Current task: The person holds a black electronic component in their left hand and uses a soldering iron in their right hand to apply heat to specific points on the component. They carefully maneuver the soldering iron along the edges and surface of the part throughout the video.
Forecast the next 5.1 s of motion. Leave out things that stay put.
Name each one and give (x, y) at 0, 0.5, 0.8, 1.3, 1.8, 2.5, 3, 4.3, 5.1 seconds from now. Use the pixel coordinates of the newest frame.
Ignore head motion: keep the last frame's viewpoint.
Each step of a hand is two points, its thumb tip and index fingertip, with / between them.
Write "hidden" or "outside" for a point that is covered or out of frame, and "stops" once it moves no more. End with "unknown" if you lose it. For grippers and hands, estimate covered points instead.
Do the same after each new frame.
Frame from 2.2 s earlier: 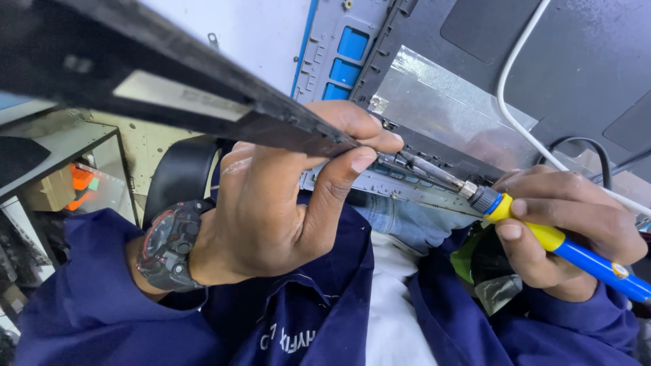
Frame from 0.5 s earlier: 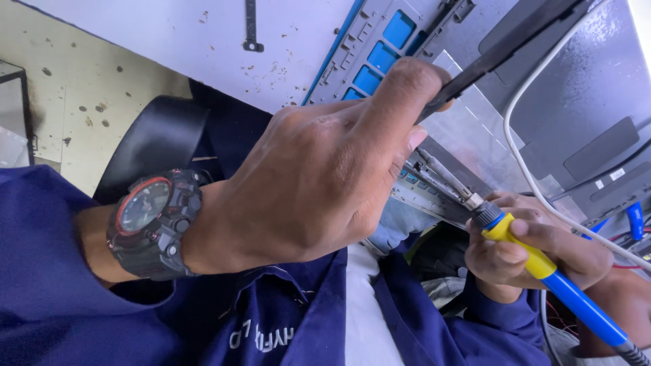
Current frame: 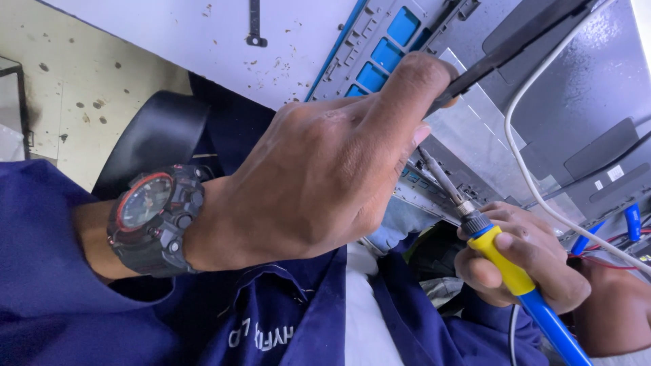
blue and yellow soldering iron: (515, 277) (522, 281) (519, 269) (563, 246) (565, 232) (564, 237) (555, 242) (572, 258) (545, 237)
long black plastic strip: (529, 36) (527, 37) (525, 35) (521, 36) (522, 36) (520, 35) (520, 37) (515, 28) outside
left hand: (419, 125)/(433, 113) (418, 124)/(437, 105) (417, 122)/(436, 103) (417, 124)/(432, 106) (419, 126)/(435, 106) (418, 128)/(433, 108) (417, 126)/(432, 108) (416, 127)/(432, 105) (460, 109)/(443, 82)
right hand: (484, 279)/(519, 251) (493, 271)/(521, 250) (493, 253)/(511, 236) (541, 224)/(543, 213) (539, 205)/(551, 204) (544, 212)/(549, 207) (545, 243)/(532, 213) (543, 239)/(545, 228) (525, 233)/(520, 213)

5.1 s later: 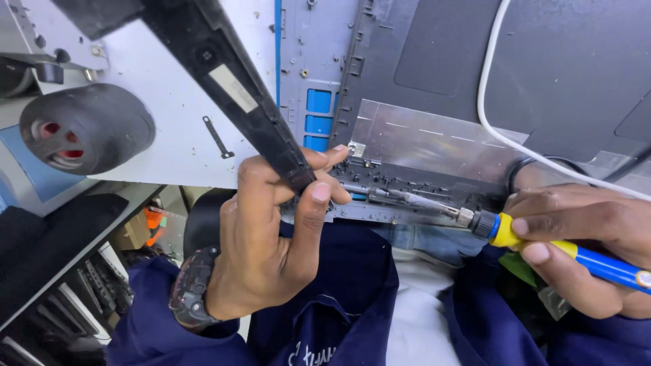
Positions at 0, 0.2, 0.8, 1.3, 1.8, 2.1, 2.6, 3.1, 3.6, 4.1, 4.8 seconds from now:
long black plastic strip: (232, 81) (233, 83) (238, 82) (239, 83) (243, 82) (243, 82) (246, 78) (248, 77) (248, 77) (249, 75) (261, 79)
right hand: (535, 247)/(523, 225) (522, 247)/(516, 229) (523, 239)/(511, 223) (519, 240)/(506, 232) (520, 242)/(507, 236) (522, 244)/(512, 236) (522, 242)/(514, 237) (521, 240)/(512, 235) (526, 241)/(512, 229) (525, 244)/(515, 234) (521, 251)/(514, 244)

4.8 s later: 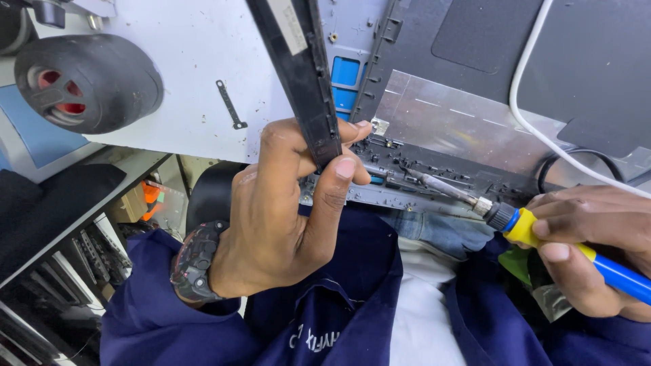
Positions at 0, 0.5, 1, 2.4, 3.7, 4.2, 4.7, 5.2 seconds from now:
blue and yellow soldering iron: (582, 252) (576, 251) (575, 252) (584, 246) outside (598, 174) (593, 173) (600, 172)
long black plastic strip: (292, 26) (294, 27) (297, 31) (299, 30) (344, 64) (345, 78) (352, 77) (353, 77)
left hand: (344, 163)/(344, 135) (343, 164)/(345, 134) (341, 165)/(344, 134) (342, 163)/(346, 134) (331, 172)/(332, 138) (324, 175)/(328, 144) (331, 178)/(329, 146) (330, 176)/(328, 148)
right hand: (547, 243)/(537, 236) (543, 246)/(533, 236) (540, 244)/(530, 235) (550, 242)/(539, 223) outside/(628, 165) (595, 190)/(592, 165) (578, 190)/(578, 163) (586, 189)/(586, 161)

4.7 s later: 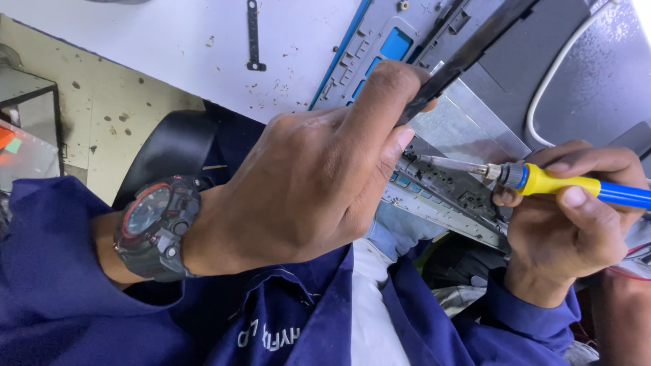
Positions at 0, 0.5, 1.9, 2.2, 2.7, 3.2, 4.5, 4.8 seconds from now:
blue and yellow soldering iron: (575, 185) (578, 186) (575, 187) (576, 188) (574, 192) (596, 208) (549, 228) (541, 228)
long black plastic strip: (491, 30) (492, 32) (480, 36) (480, 32) (479, 30) (473, 34) outside outside
left hand: (403, 139)/(418, 102) (402, 137)/(416, 105) (401, 135)/(417, 98) (402, 135)/(416, 99) (401, 134)/(419, 92) (401, 136)/(419, 96) (439, 120)/(421, 127) (438, 122)/(417, 109)
right hand: (566, 196)/(560, 177) (571, 196)/(563, 176) (571, 199)/(565, 179) (572, 200)/(564, 181) (568, 204)/(562, 182) (588, 222)/(577, 199) (527, 216)/(516, 218) (518, 216)/(509, 218)

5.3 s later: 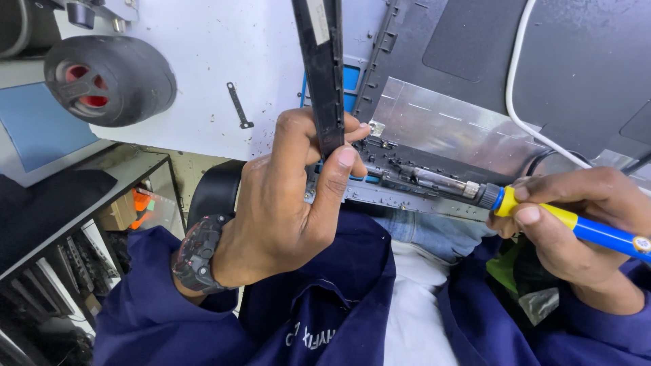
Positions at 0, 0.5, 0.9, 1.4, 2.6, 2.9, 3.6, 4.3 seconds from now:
blue and yellow soldering iron: (556, 215) (563, 212) (566, 216) (563, 214) (561, 212) (563, 213) (571, 214) (606, 269)
long black plastic strip: (320, 22) (325, 25) (325, 26) (329, 27) (328, 32) (328, 32) (332, 34) (202, 81)
left hand: (345, 152)/(345, 125) (344, 154)/(349, 126) (342, 154)/(349, 126) (343, 155)/(347, 125) (339, 155)/(344, 125) (339, 155)/(345, 124) (341, 156)/(345, 126) (363, 194)/(343, 154)
right hand: (525, 207)/(533, 198) (529, 209)/(522, 208) (525, 206)/(523, 210) (527, 209)/(523, 201) (532, 206)/(516, 207) (531, 204)/(512, 206) (540, 199)/(528, 219) (564, 261)/(565, 229)

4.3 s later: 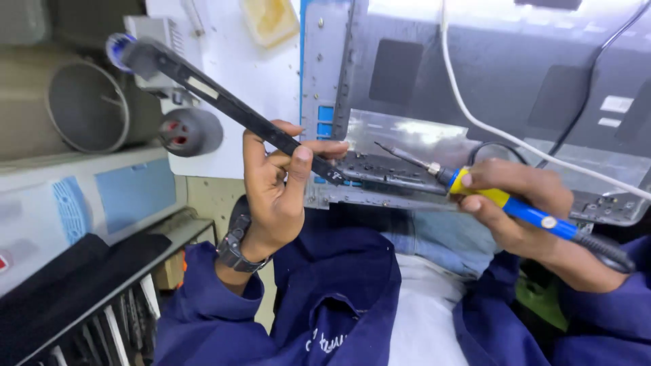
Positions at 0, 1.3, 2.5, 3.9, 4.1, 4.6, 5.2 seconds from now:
blue and yellow soldering iron: (500, 199) (492, 203) (476, 209) stops
long black plastic strip: (226, 102) (287, 63) (287, 85) (293, 89) stops
left hand: (304, 149)/(297, 137) (341, 143)/(330, 104) (332, 134)/(316, 95) (335, 134)/(320, 98) stops
right hand: (471, 199)/(470, 180) (457, 199)/(472, 183) (440, 212)/(450, 199) stops

